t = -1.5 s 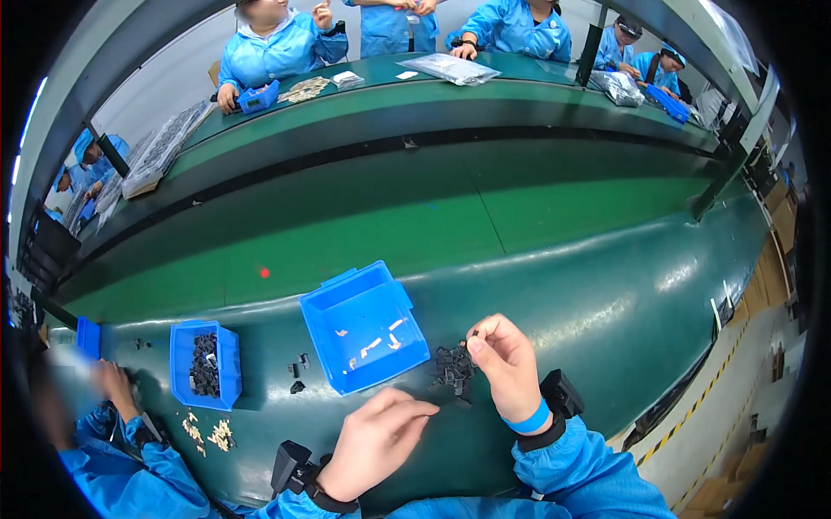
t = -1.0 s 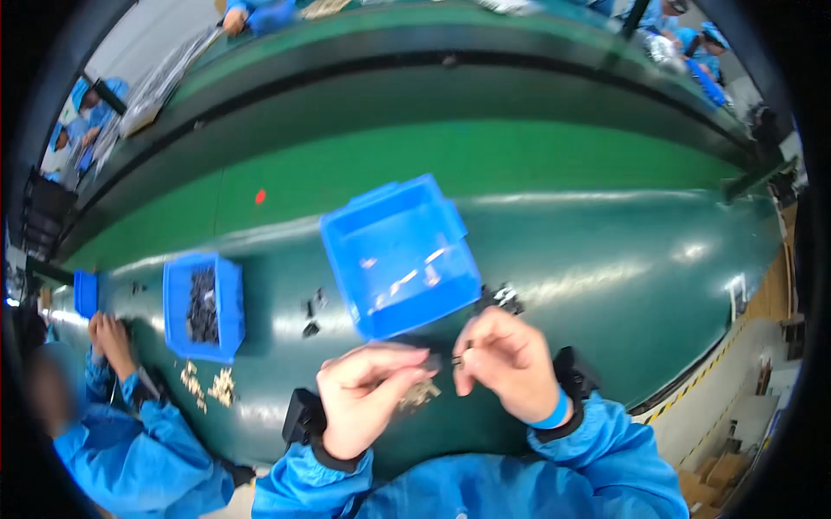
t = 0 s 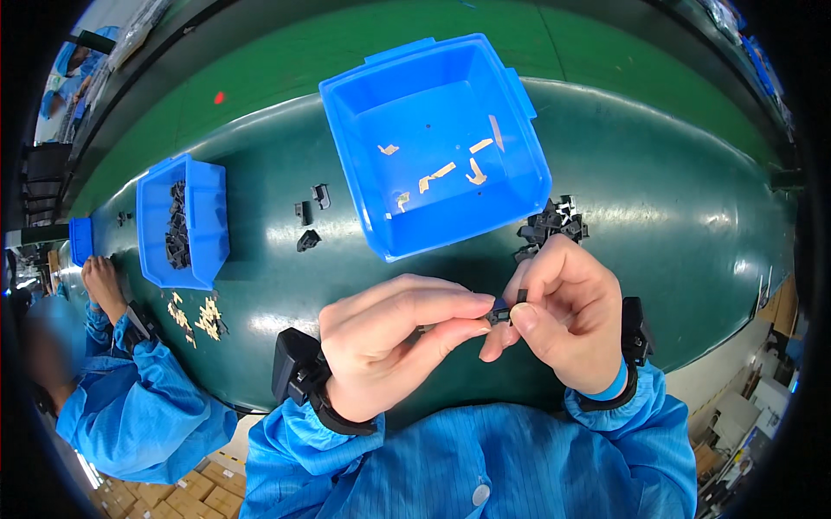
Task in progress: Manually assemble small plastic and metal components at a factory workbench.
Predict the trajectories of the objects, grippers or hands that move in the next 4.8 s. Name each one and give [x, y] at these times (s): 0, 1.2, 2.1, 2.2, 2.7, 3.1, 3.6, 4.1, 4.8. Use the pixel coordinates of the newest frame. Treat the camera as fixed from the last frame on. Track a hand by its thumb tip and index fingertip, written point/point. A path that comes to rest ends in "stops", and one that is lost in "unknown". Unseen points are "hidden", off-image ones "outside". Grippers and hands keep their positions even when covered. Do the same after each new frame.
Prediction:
small black plastic housing: [499, 311] [496, 311] [473, 309] [469, 308] [453, 292] [440, 279] [423, 263] [450, 282] [475, 318]
thin black adhesive flex strip: [519, 300] [509, 301] [497, 309] [487, 315] [471, 300] [459, 287] [444, 272] [459, 294] hidden
left hand: [473, 324]/[475, 303] [476, 327]/[475, 308] [482, 330]/[473, 302] [478, 326]/[473, 297] [467, 320]/[475, 309] [464, 320]/[475, 305] [428, 279]/[420, 246] [451, 303]/[432, 263] [471, 330]/[464, 306]
right hand: [512, 315]/[530, 304] [498, 315]/[514, 303] [498, 319]/[508, 307] [498, 316]/[502, 310] [484, 331]/[500, 308] [484, 323]/[502, 310] [503, 189]/[498, 177] [453, 318]/[468, 269] [482, 334]/[505, 315]

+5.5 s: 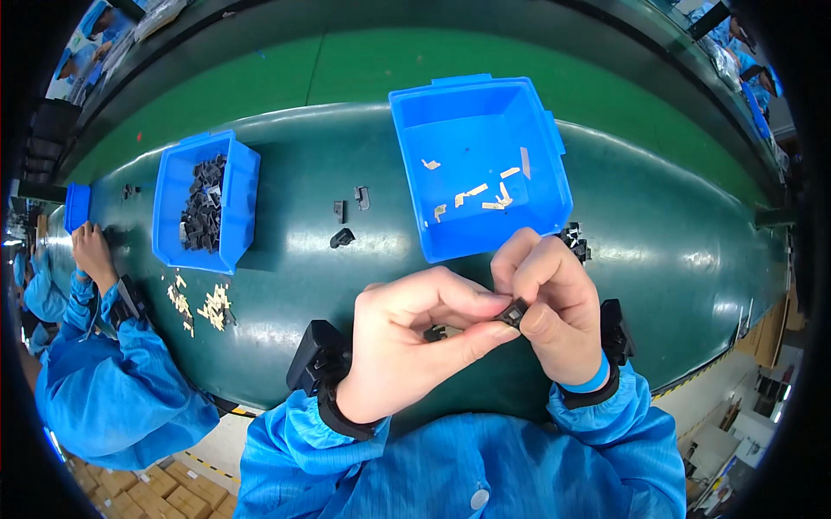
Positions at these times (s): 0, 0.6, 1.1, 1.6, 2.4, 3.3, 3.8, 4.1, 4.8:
small black plastic housing: [513, 313] [311, 197] [313, 205] [316, 213] stops
left hand: [502, 333]/[491, 308] [305, 211]/[296, 203] [362, 229]/[357, 220] [426, 309]/[422, 295] [453, 307]/[454, 286] [455, 306]/[453, 275] [455, 303]/[459, 289] [454, 299]/[450, 290] [449, 306]/[448, 297]
right hand: [511, 321]/[517, 304] [458, 309]/[471, 299] [444, 305]/[460, 296] [466, 292]/[479, 285] [477, 312]/[484, 303] [480, 305]/[482, 303] [474, 301]/[481, 300] stops

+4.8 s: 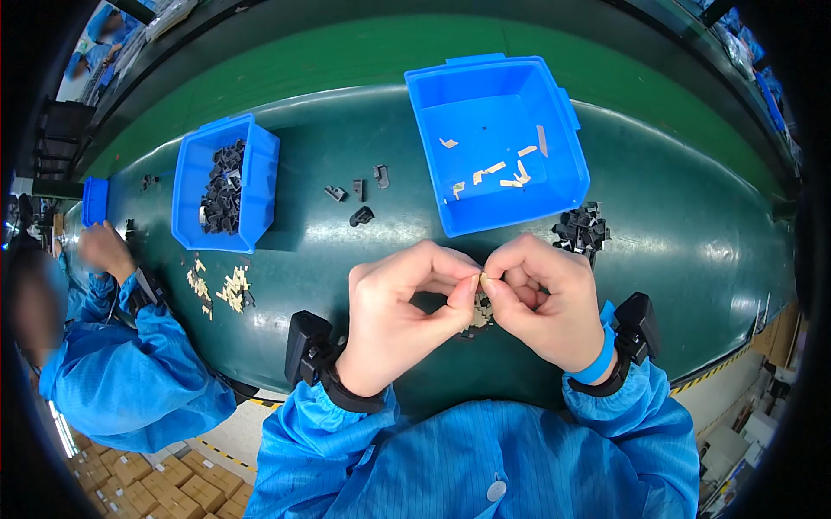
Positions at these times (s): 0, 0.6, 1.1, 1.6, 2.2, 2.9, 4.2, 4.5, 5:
small black plastic housing: hidden hidden hidden hidden hidden [556, 266] hidden [536, 285] [537, 287]
thin black adhesive flex strip: [482, 275] [477, 280] [483, 284] [536, 326] [672, 198] [645, 214] [554, 272] stops
left hand: [467, 285]/[467, 276] [469, 283]/[464, 276] [477, 285]/[473, 284] [462, 267]/[465, 261] [496, 178]/[510, 167] [541, 274]/[547, 264] unknown
right hand: [491, 285]/[497, 281] [485, 292]/[489, 288] [502, 301]/[494, 293] [541, 318]/[548, 314] [668, 201]/[669, 205] [639, 220]/[642, 225] [548, 287]/[567, 281] [547, 288]/[566, 282] [544, 287]/[558, 280]

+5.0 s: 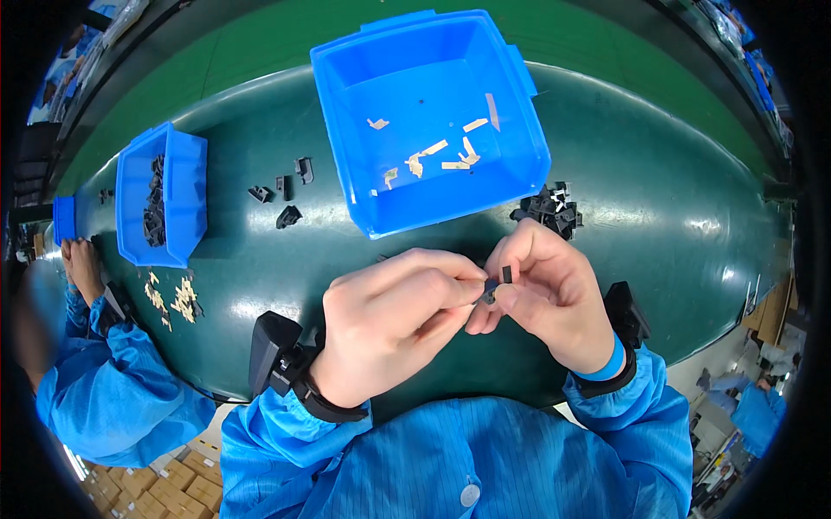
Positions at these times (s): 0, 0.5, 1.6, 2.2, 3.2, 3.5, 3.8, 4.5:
small black plastic housing: [488, 291] [471, 295] hidden [439, 276] [446, 292] [463, 310] [460, 314] [463, 299]
thin black adhesive flex strip: [505, 276] [493, 284] hidden [456, 272] [466, 309] [473, 317] hidden hidden
left hand: [461, 297]/[466, 291] [479, 317]/[472, 282] unknown
right hand: [497, 291]/[515, 281] [497, 294]/[505, 289] [483, 315]/[498, 299] [485, 275]/[506, 269] [446, 316]/[457, 271] [458, 338]/[483, 297] [487, 322]/[495, 293] [457, 295]/[480, 280]

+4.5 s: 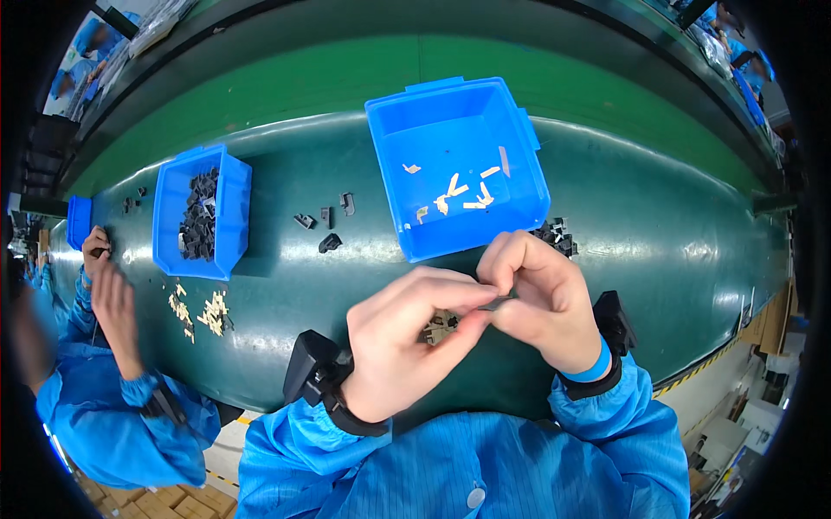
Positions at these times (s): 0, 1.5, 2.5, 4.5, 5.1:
small black plastic housing: [496, 302] [298, 236] stops
thin black adhesive flex strip: hidden hidden [466, 324] [480, 303] [476, 305]
left hand: [478, 310]/[480, 284] [408, 320]/[416, 307] [445, 328]/[441, 325] [469, 307]/[464, 296] [464, 300]/[460, 292]
right hand: [484, 307]/[502, 295] [525, 285]/[537, 279] [504, 254]/[513, 239] [494, 306]/[499, 299] [491, 302]/[501, 291]

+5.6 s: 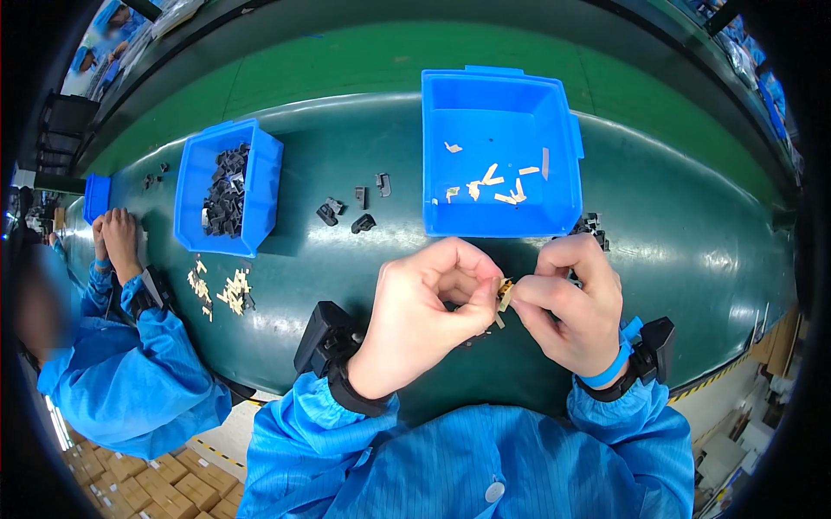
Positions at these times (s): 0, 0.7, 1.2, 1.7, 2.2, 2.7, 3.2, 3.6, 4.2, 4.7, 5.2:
thin black adhesive flex strip: [505, 291] [689, 207] [685, 206] [677, 209] [582, 263] [565, 278] [555, 292] [552, 296] [548, 297] [548, 298] [542, 295]
left hand: [487, 290]/[488, 279] [430, 147]/[442, 137] [547, 274]/[558, 252] [543, 263]/[547, 253] [520, 303]/[528, 286] [500, 301]/[511, 285] [506, 312]/[513, 298] [503, 312]/[511, 299] [503, 313]/[511, 300] [502, 315]/[509, 304] [501, 314]/[506, 307]
right hand: [518, 297]/[519, 291] [682, 211]/[675, 216] [681, 210]/[675, 208] [672, 212]/[666, 214] [580, 275]/[580, 271] [553, 294]/[567, 285] [543, 313]/[564, 302] [542, 316]/[560, 302] [538, 316]/[558, 301] [537, 316]/[559, 303] [532, 315]/[550, 301]

